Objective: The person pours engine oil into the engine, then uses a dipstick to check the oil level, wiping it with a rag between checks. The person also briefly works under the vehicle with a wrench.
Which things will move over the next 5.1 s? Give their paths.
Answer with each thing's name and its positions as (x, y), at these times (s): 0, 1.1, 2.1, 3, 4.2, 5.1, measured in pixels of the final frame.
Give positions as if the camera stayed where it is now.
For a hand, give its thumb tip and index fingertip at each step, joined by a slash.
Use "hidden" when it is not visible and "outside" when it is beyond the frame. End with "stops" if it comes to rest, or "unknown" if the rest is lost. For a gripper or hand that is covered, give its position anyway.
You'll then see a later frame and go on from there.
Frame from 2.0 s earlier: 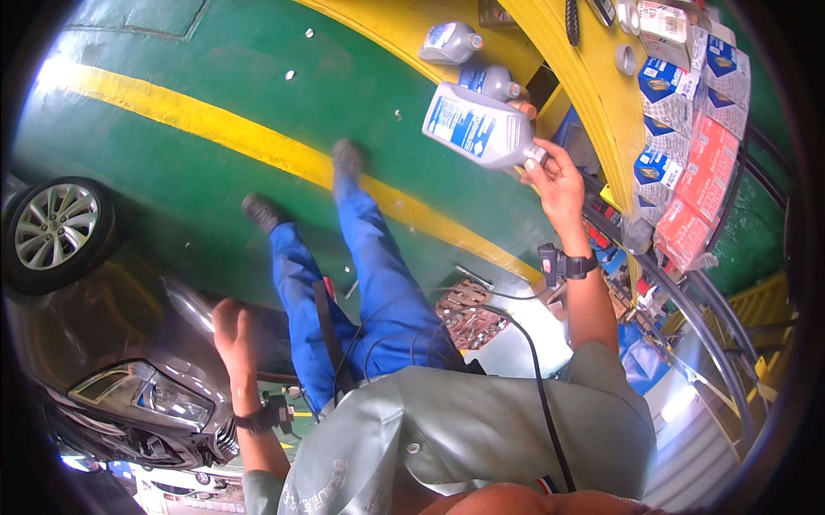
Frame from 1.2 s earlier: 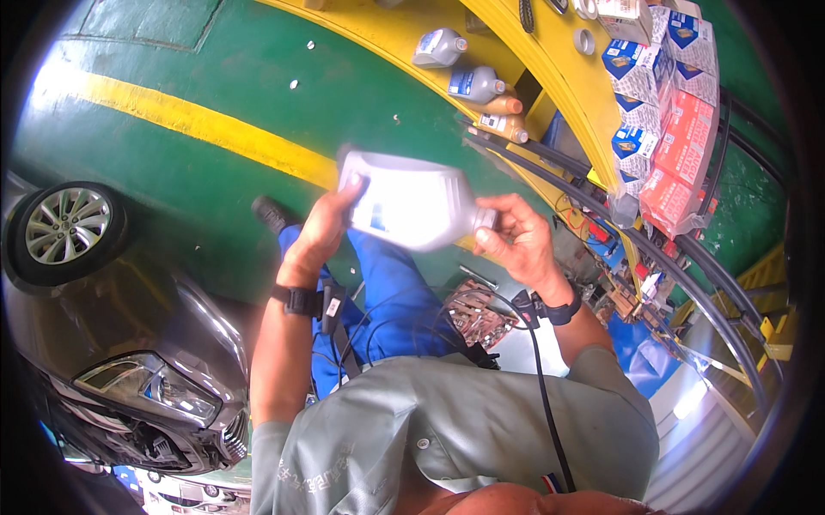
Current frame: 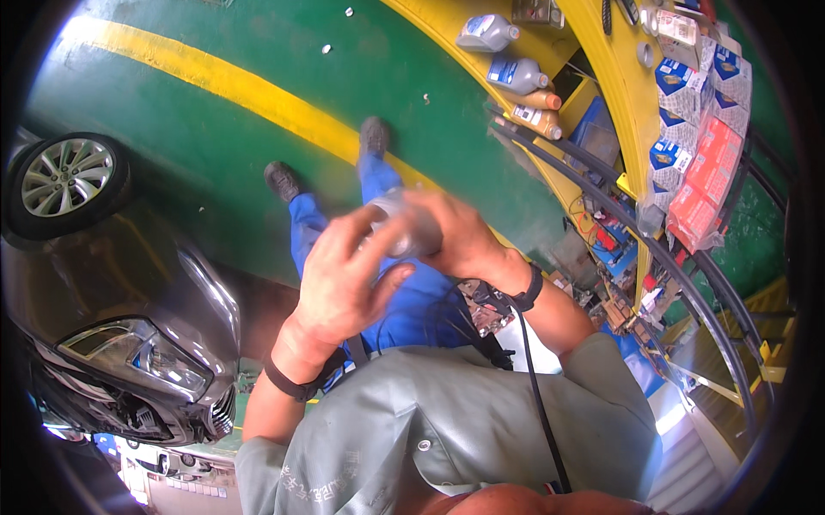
grey engine oil bottle: (407, 225) (238, 379) (159, 492) (135, 469) (90, 451) hidden
grey oil bottle cap: (397, 239) (221, 408) hidden hidden hidden hidden
left hand: (409, 271)/(402, 218) (254, 407)/(193, 386) (177, 505)/(159, 507) (160, 490)/(161, 480) (154, 408)/(160, 406) (163, 403)/(169, 400)
right hand: (414, 246)/(413, 195) (278, 364)/(225, 353) (168, 472)/(141, 474) (140, 469)/(128, 469) (99, 457)/(78, 447) unknown

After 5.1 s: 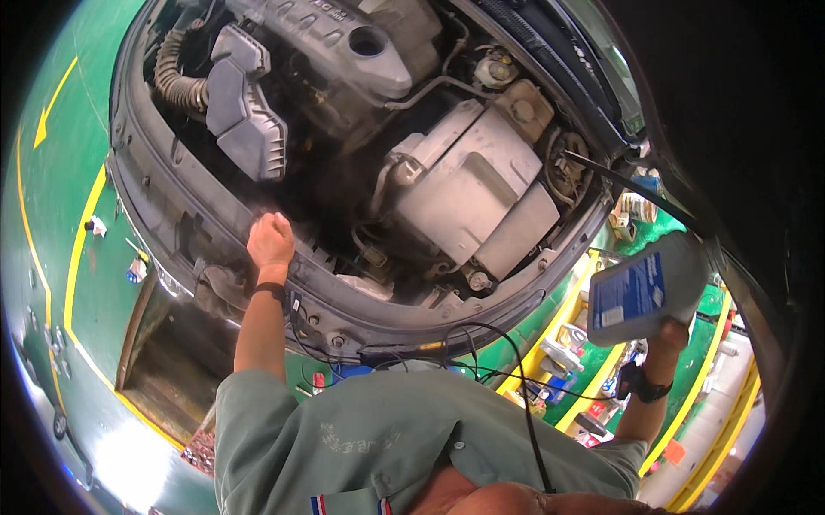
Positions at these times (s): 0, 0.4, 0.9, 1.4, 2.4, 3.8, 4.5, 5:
grey engine oil bottle: (644, 290) (542, 116) (431, 53) (431, 47) (432, 49) (439, 52) (444, 53) (446, 52)
right hand: (665, 331)/(675, 274) (523, 134)/(561, 72) (424, 71)/(439, 16) (424, 65)/(427, 14) (428, 66)/(421, 20) (432, 65)/(422, 20) (439, 65)/(425, 21) (441, 64)/(426, 21)

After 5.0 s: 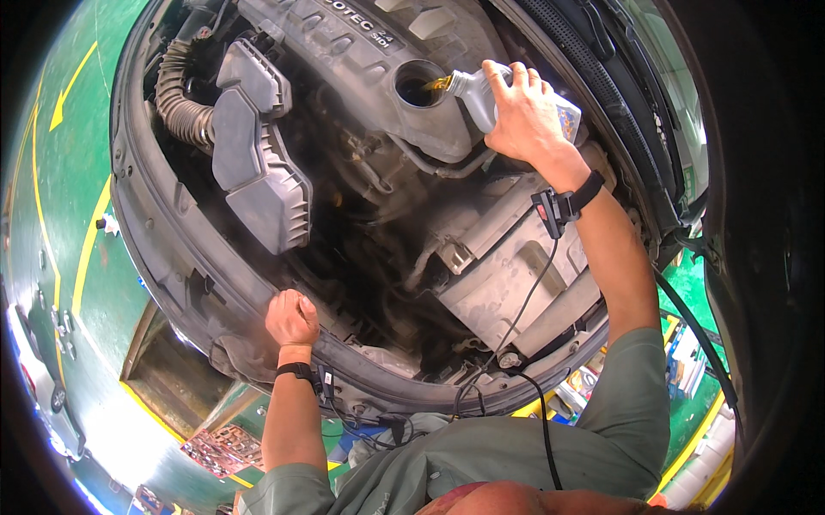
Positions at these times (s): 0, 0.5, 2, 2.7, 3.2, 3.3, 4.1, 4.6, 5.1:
grey engine oil bottle: (512, 106) (514, 104) (519, 102) (519, 101) (517, 101) (515, 100) (473, 91) (587, 312) (569, 493)
left hand: (306, 295)/(301, 301) (304, 295)/(301, 302) (306, 295)/(301, 301) (304, 295)/(301, 302) (305, 295)/(301, 302) (305, 295)/(301, 302) (305, 293)/(302, 300) (301, 273)/(295, 281) (543, 434)/(545, 424)
right hand: (503, 119)/(490, 60) (505, 118)/(491, 60) (509, 115)/(491, 55) (508, 112)/(490, 53) (505, 112)/(486, 53) (504, 112)/(485, 54) (472, 120)/(488, 48) (529, 352)/(642, 224) (536, 493)/(598, 473)

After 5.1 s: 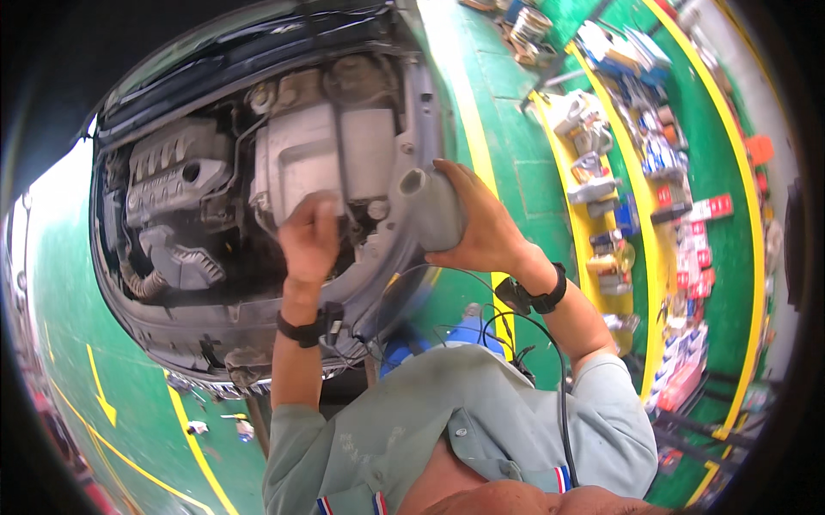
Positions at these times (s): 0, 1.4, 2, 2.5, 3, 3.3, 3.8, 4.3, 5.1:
grey engine oil bottle: (434, 209) (648, 279) (627, 282) (604, 300) (609, 298) (609, 298) hidden hidden hidden
grey oil bottle cap: (330, 209) (539, 252) hidden hidden (612, 308) hidden hidden hidden hidden
left hand: (326, 205)/(330, 200) (640, 265)/(648, 258) (614, 275)/(624, 276) (554, 292)/(552, 280) (543, 304)/(540, 290) (523, 321)/(514, 309) (405, 388)/(388, 388) (290, 371)/(273, 382) (250, 362)/(239, 365)
right hand: (437, 251)/(439, 161) (626, 287)/(650, 269) (600, 293)/(617, 275) (596, 301)/(605, 305) (590, 312)/(591, 317) (590, 290)/(583, 292) (486, 219)/(479, 224) (260, 239)/(267, 242) (238, 241)/(247, 233)

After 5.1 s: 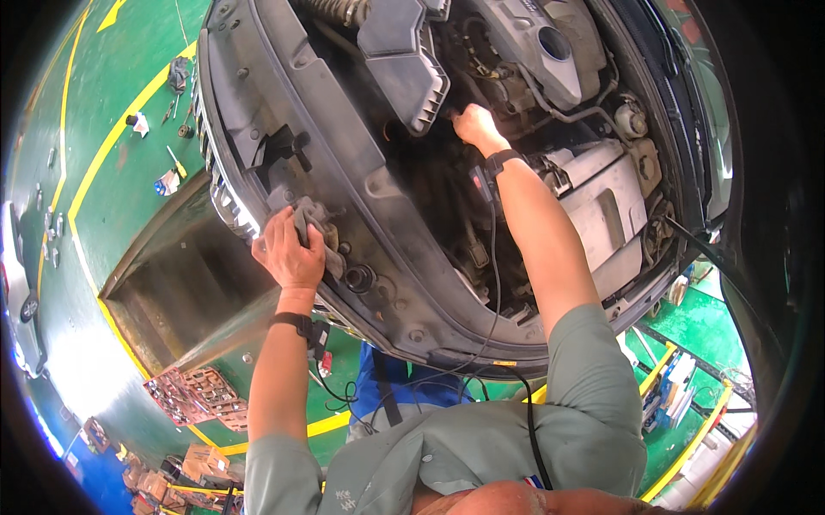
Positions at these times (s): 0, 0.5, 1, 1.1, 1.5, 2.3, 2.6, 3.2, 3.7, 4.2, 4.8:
dirty grey rag: (311, 227) (306, 221) (313, 228) (310, 227) (320, 335) outside outside outside outside stops
yellow-handled oil dipstick: hidden hidden (551, 143) (607, 175) (675, 270) outside (367, 514) outside stops
left hand: (309, 226)/(294, 210) (312, 228)/(298, 213) (309, 216)/(295, 203) (302, 211)/(291, 201) (255, 297)/(281, 270) outside outside outside outside outside outside
right hand: (451, 114)/(463, 122) (448, 115)/(454, 114) (611, 158)/(606, 167) (675, 210)/(664, 217) (735, 406)/(732, 396) (678, 457)/(668, 455) (663, 480)/(656, 475) outside unknown

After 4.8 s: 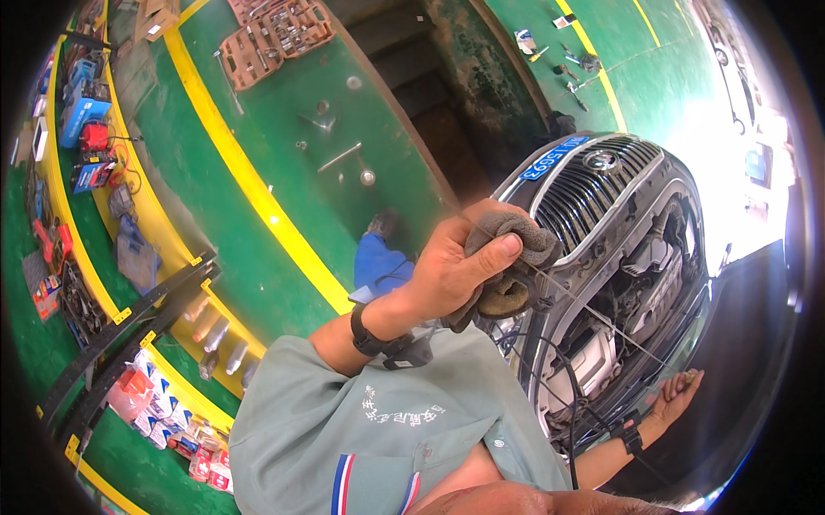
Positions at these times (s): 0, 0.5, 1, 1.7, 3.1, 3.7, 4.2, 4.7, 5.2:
dirty grey rag: (507, 264) (500, 265) (495, 264) (499, 254) (550, 136) (587, 211) (650, 334) (657, 328) (660, 310)
yellow-handled oil dipstick: (588, 309) (588, 307) (588, 304) (591, 300) (583, 307) (601, 359) (611, 369) (606, 368) (612, 357)
left hand: (514, 243)/(528, 228) (507, 243)/(523, 228) (501, 243)/(516, 227) (504, 235)/(517, 217) (560, 105)/(570, 111) (604, 192)/(603, 195) (657, 337)/(654, 326) (662, 337)/(661, 325) (666, 312)/(664, 305)
right hand: (701, 372)/(690, 375) (701, 368)/(693, 368) (697, 378)/(702, 362) (696, 383)/(705, 366) (575, 430)/(572, 426) (557, 466)/(556, 464) (556, 454)/(551, 453) (540, 463)/(539, 464) (539, 475)/(540, 477)

